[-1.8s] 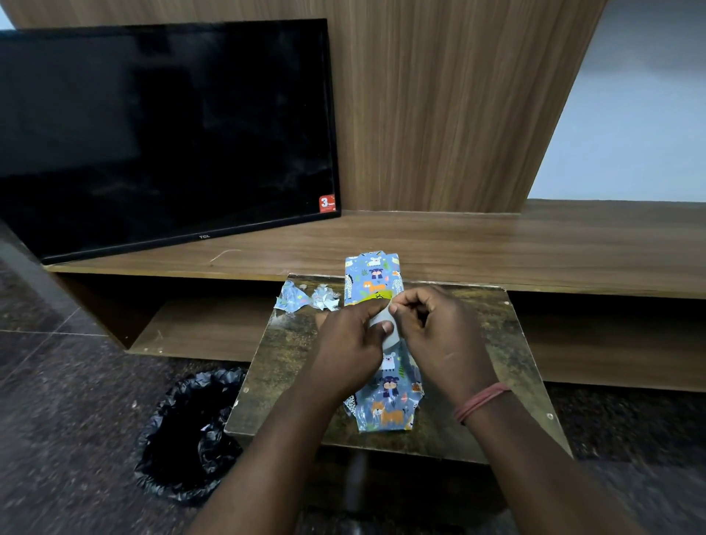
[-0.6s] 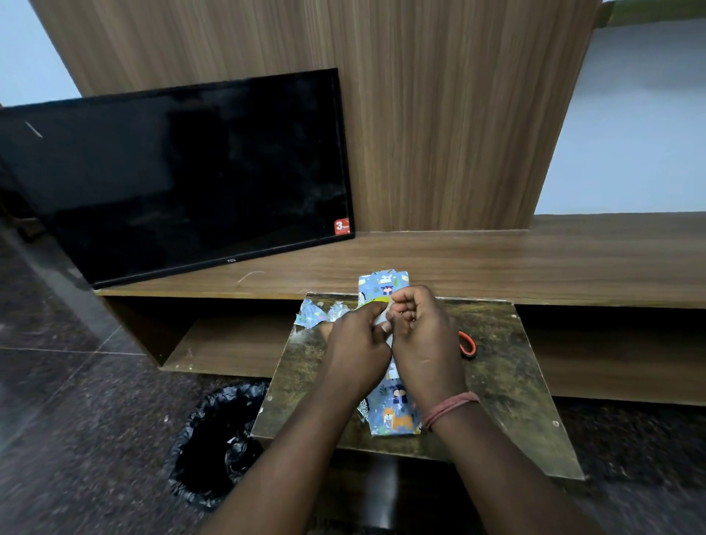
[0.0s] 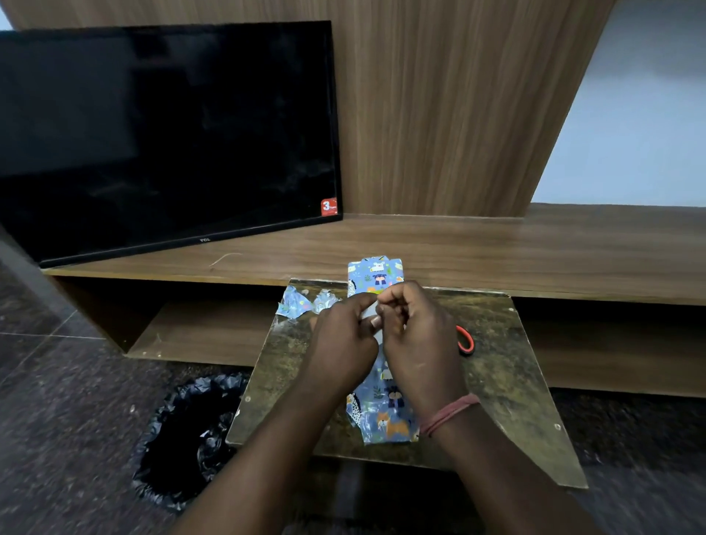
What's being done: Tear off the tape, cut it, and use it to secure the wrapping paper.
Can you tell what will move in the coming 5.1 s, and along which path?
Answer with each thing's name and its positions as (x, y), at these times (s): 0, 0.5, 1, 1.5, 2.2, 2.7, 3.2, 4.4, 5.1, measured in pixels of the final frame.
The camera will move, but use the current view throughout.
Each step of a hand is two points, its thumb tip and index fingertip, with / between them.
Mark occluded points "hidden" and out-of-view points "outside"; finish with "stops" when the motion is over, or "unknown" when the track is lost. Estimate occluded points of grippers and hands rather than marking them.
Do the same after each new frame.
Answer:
left hand: (371, 320)/(389, 308) (376, 308)/(390, 296) (375, 317)/(387, 311) (378, 321)/(389, 318) (384, 315)/(392, 307) (394, 312)/(376, 306) (372, 290)/(369, 285) (387, 290)/(372, 269) (384, 279)/(367, 274)
right hand: (390, 310)/(381, 300) (389, 305)/(384, 293) (393, 308)/(387, 310) (394, 311)/(395, 317) (386, 311)/(391, 313) (409, 303)/(411, 303) (409, 301)/(413, 298) (387, 305)/(395, 311) (387, 309)/(391, 312)

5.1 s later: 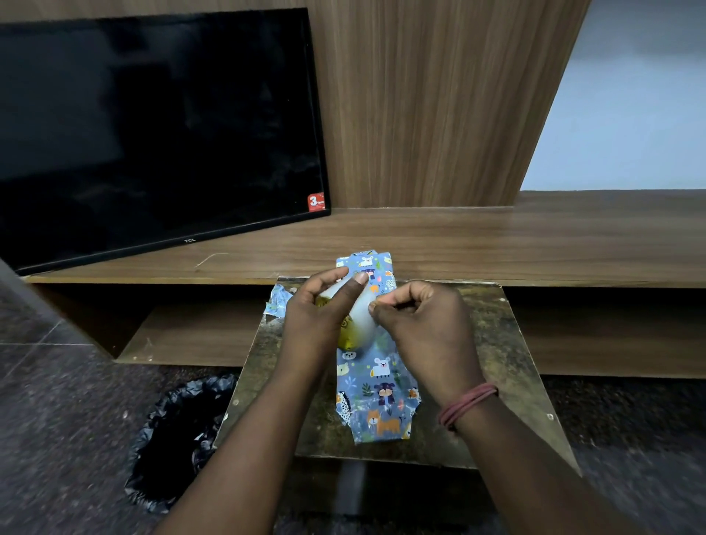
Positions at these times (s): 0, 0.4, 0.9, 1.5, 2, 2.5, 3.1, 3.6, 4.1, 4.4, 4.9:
clear tape roll with yellow core: (349, 313) (348, 303) (349, 285) (342, 277) (343, 280) (334, 280) (388, 290) (309, 286) (300, 280) (304, 273) (303, 258)
left hand: (369, 275)/(352, 269) (327, 255)/(337, 255) (371, 285)/(344, 258) (364, 299)/(338, 250) (374, 310)/(345, 246) (350, 311)/(321, 249) (372, 305)/(363, 305) (337, 274)/(358, 283) (329, 284)/(340, 290) (349, 296)/(333, 291) (347, 290)/(331, 274)
right hand: (372, 304)/(377, 308) (378, 302)/(386, 304) (393, 300)/(404, 296) (387, 294)/(410, 296) (398, 286)/(417, 289) (398, 290)/(398, 292) (405, 281)/(411, 280) (371, 294)/(392, 291) (371, 306)/(365, 306) (369, 304)/(360, 305) (416, 310)/(420, 305)

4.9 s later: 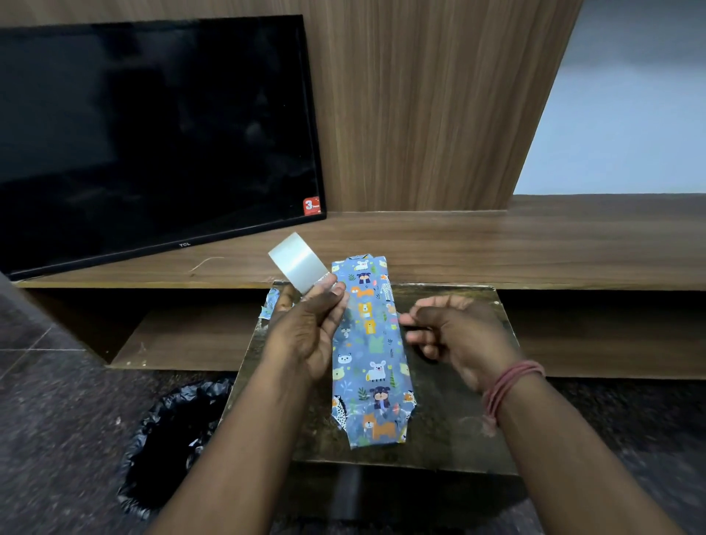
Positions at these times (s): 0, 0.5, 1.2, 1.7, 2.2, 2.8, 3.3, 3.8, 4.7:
clear tape roll with yellow core: (299, 263) (324, 265) (360, 277) (383, 341) (401, 315) (395, 297) (390, 294) (391, 287) (393, 299)
black and orange scissors: hidden (420, 328) (463, 324) (426, 290) (461, 269) (460, 258) (446, 251) (455, 250) (458, 257)
left hand: (342, 294)/(326, 278) (356, 299)/(344, 276) (365, 325)/(356, 286) (370, 340)/(379, 298) (405, 358)/(389, 284) (389, 350)/(374, 322) (379, 361)/(372, 330) (373, 346)/(375, 330) (387, 360)/(379, 299)
right hand: (411, 314)/(415, 309) (433, 336)/(439, 335) (478, 352)/(477, 360) (402, 308)/(398, 320) (406, 297)/(406, 292) (403, 283)/(416, 274) (394, 282)/(420, 274) (396, 277)/(423, 271) (400, 283)/(413, 281)

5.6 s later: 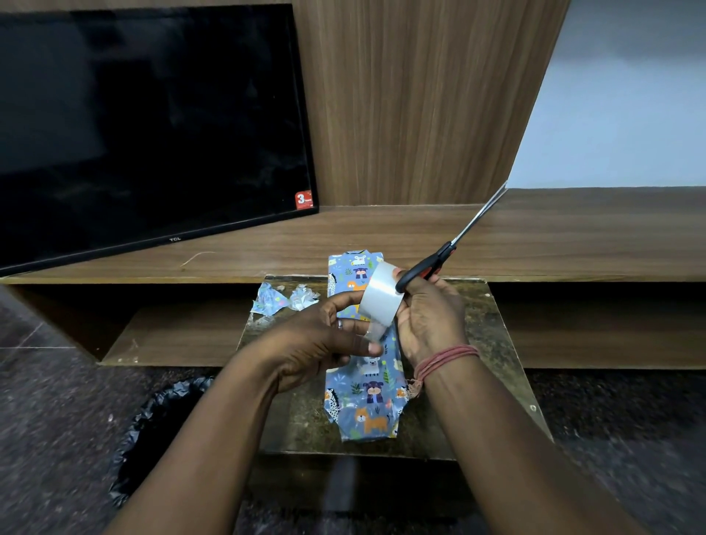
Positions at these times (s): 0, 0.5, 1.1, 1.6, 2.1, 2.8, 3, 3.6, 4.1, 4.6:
clear tape roll with yellow core: (383, 293) (381, 296) (371, 292) (332, 271) (353, 240) (385, 243) (398, 246) (399, 234) (397, 225) (397, 237)
black and orange scissors: (447, 249) (443, 254) (427, 264) (404, 280) (398, 313) (416, 321) (426, 319) (429, 315) stops
left hand: (377, 356)/(381, 300) (370, 357)/(370, 311) (364, 355)/(374, 325) (317, 318)/(327, 309) (330, 287)/(338, 277) (346, 297)/(368, 278) (356, 299)/(377, 274) (361, 294)/(381, 271) (361, 285)/(392, 257) (358, 298)/(384, 277)
right hand: (390, 277)/(401, 270) (389, 280)/(390, 273) (384, 279)/(384, 284) (389, 306)/(393, 330) (413, 317)/(392, 361) (434, 329)/(411, 363) (438, 330)/(420, 360) (443, 330)/(422, 358) (426, 350)/(431, 357) (450, 337)/(428, 369)

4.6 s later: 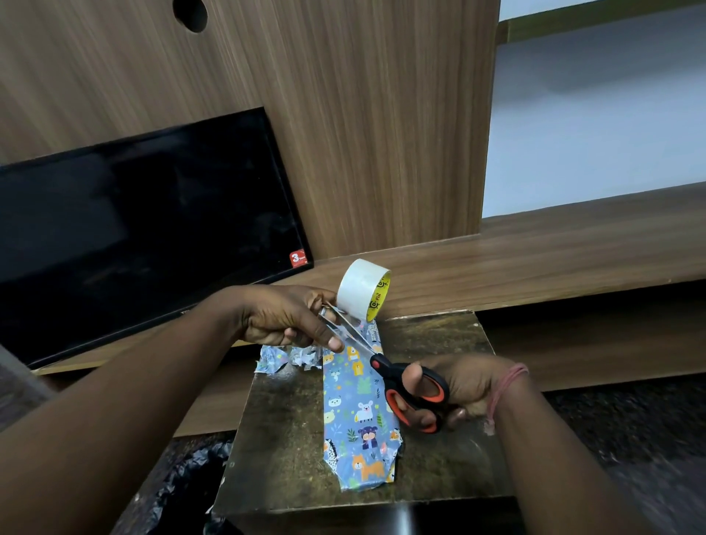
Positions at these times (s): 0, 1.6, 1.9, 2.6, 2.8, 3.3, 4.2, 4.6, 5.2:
clear tape roll with yellow core: (364, 290) (322, 333) (313, 321) (325, 328) (328, 329) (337, 331) (439, 340) (445, 345) (445, 345)
black and orange scissors: (382, 365) hidden (408, 376) (371, 400) stops
small piece of clear tape: hidden (336, 387) (328, 379) (350, 412) (352, 413) (355, 411) hidden hidden (329, 360)
left hand: (334, 350)/(359, 327) (344, 413)/(345, 354) (335, 406)/(337, 341) (347, 406)/(350, 334) (347, 407)/(352, 336) (347, 409)/(353, 348) (368, 384)/(361, 337) (345, 354)/(350, 337) (323, 353)/(321, 340)

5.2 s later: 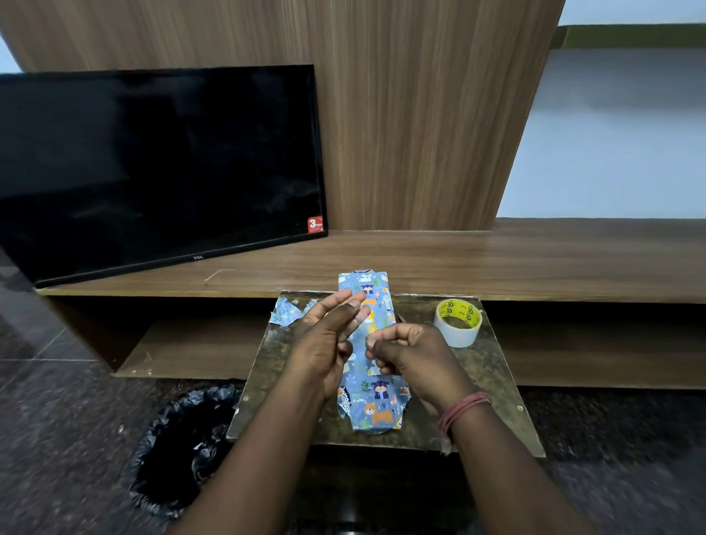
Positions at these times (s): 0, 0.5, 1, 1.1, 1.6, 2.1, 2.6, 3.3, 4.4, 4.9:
black and orange scissors: (402, 319) (402, 319) (402, 319) (402, 319) (415, 337) (426, 352) (422, 320) (327, 324) (351, 305) (361, 300)
small piece of clear tape: (360, 314) (364, 315) (360, 316) (360, 316) (360, 310) (357, 309) (331, 292) (308, 256) (331, 268) (333, 270)
left hand: (357, 307)/(352, 296) (360, 302)/(353, 291) (355, 299)/(347, 287) (353, 299)/(346, 288) (352, 292)/(344, 281) (346, 293)/(340, 282) (321, 283)/(316, 270) (294, 252)/(284, 244) (324, 267)/(320, 259) (326, 268)/(321, 260)
right hand: (371, 343)/(368, 346) (381, 354)/(378, 353) (378, 338)/(379, 344) (378, 340)/(378, 345) (385, 344)/(381, 345) (437, 366)/(446, 368) (424, 344)/(424, 361) (306, 340)/(328, 357) (332, 322)/(348, 339) (334, 314)/(350, 337)

